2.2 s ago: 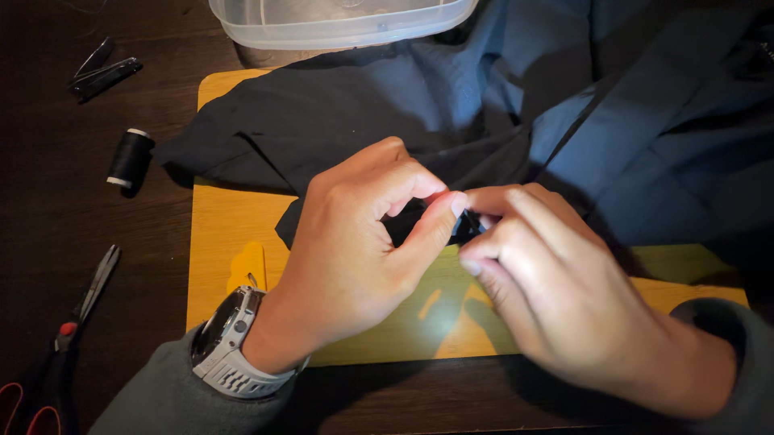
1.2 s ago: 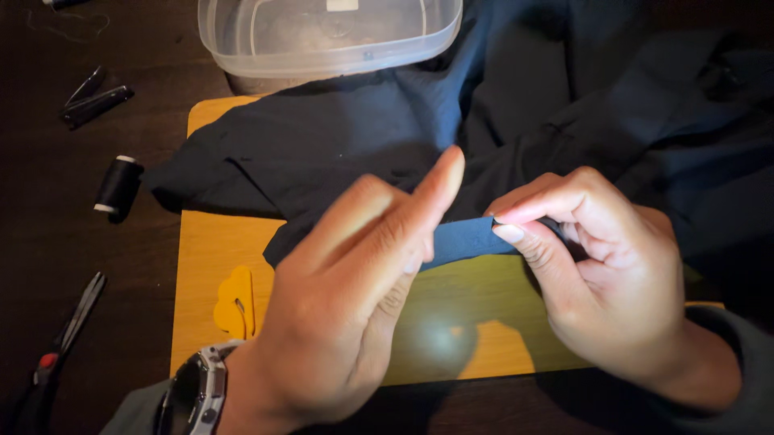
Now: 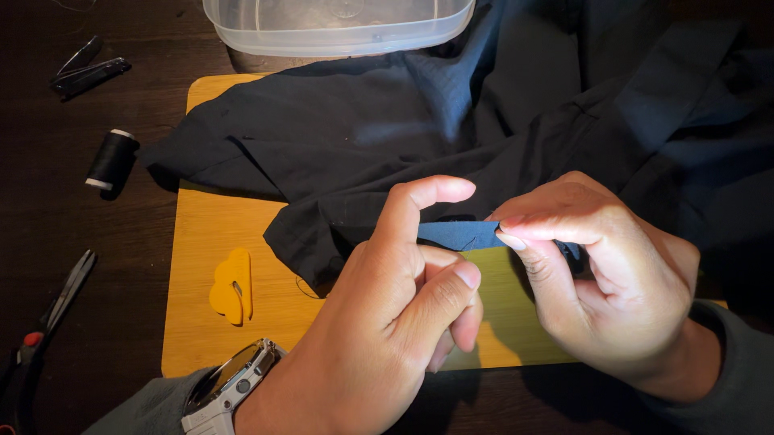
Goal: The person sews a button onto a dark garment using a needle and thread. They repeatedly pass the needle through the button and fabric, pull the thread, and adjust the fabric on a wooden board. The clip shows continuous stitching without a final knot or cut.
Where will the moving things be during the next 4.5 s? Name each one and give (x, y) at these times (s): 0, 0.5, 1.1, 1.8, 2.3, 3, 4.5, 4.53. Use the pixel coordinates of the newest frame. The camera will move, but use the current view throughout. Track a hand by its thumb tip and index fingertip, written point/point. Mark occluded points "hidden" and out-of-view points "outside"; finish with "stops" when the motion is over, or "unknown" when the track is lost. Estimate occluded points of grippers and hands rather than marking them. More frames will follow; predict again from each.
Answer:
dark blue shirt: (513, 130) (510, 130) (527, 126) (533, 126) (523, 117) (521, 123) (517, 128) (518, 129)
sewing needle: (467, 245) (471, 245) (489, 283) (501, 263) (486, 250) (483, 242) (495, 217) (494, 217)
left hand: (471, 271)/(471, 201) (475, 267)/(468, 227) (502, 319)/(466, 252) (489, 285)/(459, 264) (479, 273)/(453, 257) (479, 271)/(448, 268) (473, 284)/(467, 259) (472, 280)/(468, 258)
right hand: (505, 223)/(518, 220) (515, 225)/(516, 228) (488, 269)/(537, 260) (543, 244)/(564, 241) (535, 230)/(537, 207) (513, 221)/(534, 200) (492, 252)/(496, 236) (492, 253)/(497, 235)

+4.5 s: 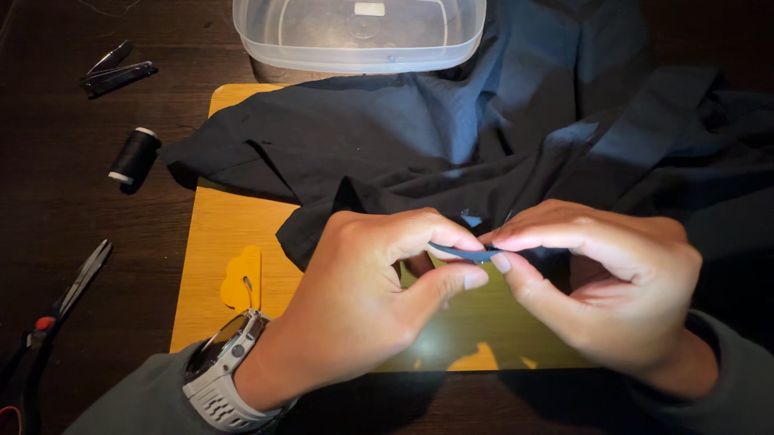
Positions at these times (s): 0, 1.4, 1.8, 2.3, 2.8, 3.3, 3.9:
dark blue shirt: (526, 143) (499, 164) (507, 164) (519, 157) (520, 164) (519, 174) (524, 189)
sewing needle: (501, 220) hidden hidden hidden hidden (352, 171) (376, 365)
small dark button: hidden hidden hidden hidden hidden (478, 285) (495, 302)
strand of black thread: hidden (450, 257) (428, 216) (435, 229) (445, 247) (458, 273) (468, 355)
left hand: (479, 275)/(476, 256) (448, 226)/(445, 221) (276, 83)/(293, 76) (346, 116)/(289, 39) (452, 276)/(447, 268) (431, 239)/(415, 239) (444, 404)/(435, 396)
right hand: (498, 253)/(503, 236) (473, 275)/(482, 273) (480, 268)/(489, 266) (495, 259)/(494, 253) (483, 281)/(490, 278) (487, 299)/(502, 306) (512, 334)/(519, 316)

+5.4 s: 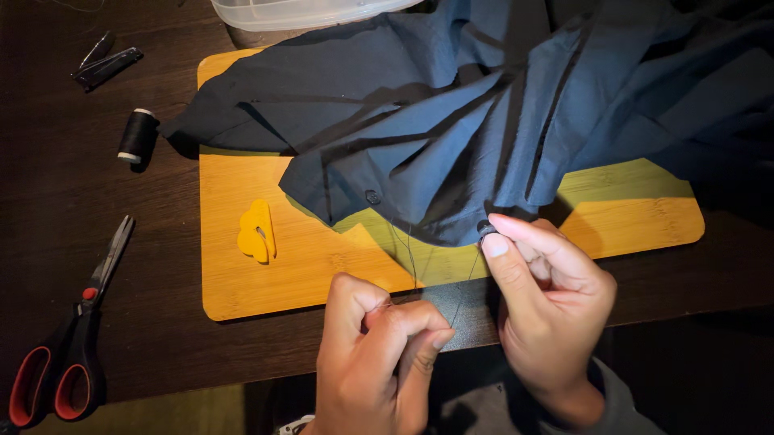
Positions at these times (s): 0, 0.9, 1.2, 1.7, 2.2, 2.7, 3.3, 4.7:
strand of black thread: (466, 284) (471, 285) (472, 284) (435, 289) hidden hidden hidden hidden
left hand: (448, 326)/(431, 322) (456, 333)/(445, 329) (458, 335)/(447, 331) (401, 282)/(433, 237) (432, 182)/(456, 181) (470, 224)/(491, 190) (475, 219)/(484, 192) (474, 212)/(490, 194)
right hand: (492, 241)/(494, 220) (485, 251)/(490, 225) (482, 245)/(489, 226) (487, 243)/(494, 228) (493, 243)/(503, 228) (497, 252)/(507, 241) (490, 250)/(501, 234) (481, 242)/(494, 225)

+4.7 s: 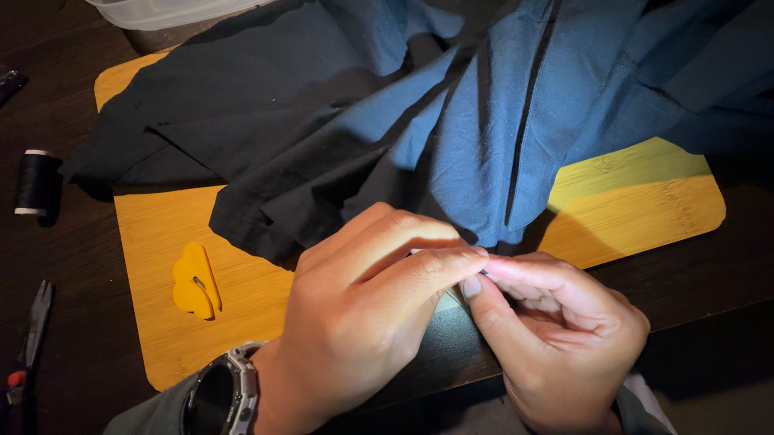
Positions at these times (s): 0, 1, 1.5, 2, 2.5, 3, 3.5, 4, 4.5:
dark blue shirt: (472, 99) (482, 91) (452, 65) (441, 66) (446, 60) (438, 59) (439, 57) (434, 60) (430, 63)
strand of black thread: hidden (457, 313) (427, 266) (429, 235) (408, 209) (383, 178) (362, 174) (402, 215) (437, 251)
left hand: (456, 272)/(475, 255) (454, 300)/(478, 258) (401, 235)/(412, 208) (388, 221)/(408, 201) (388, 215)/(406, 197) (330, 186)/(344, 172) (183, 94)/(181, 65) (412, 276)/(418, 233) (493, 431)/(493, 408)
right hand: (470, 277)/(484, 259) (494, 279)/(484, 247) (452, 228)/(447, 193) (434, 212)/(424, 198) (426, 221)/(434, 204) (436, 217)/(442, 209) (450, 220)/(452, 212) (444, 229)/(442, 214) (435, 201)/(437, 188)

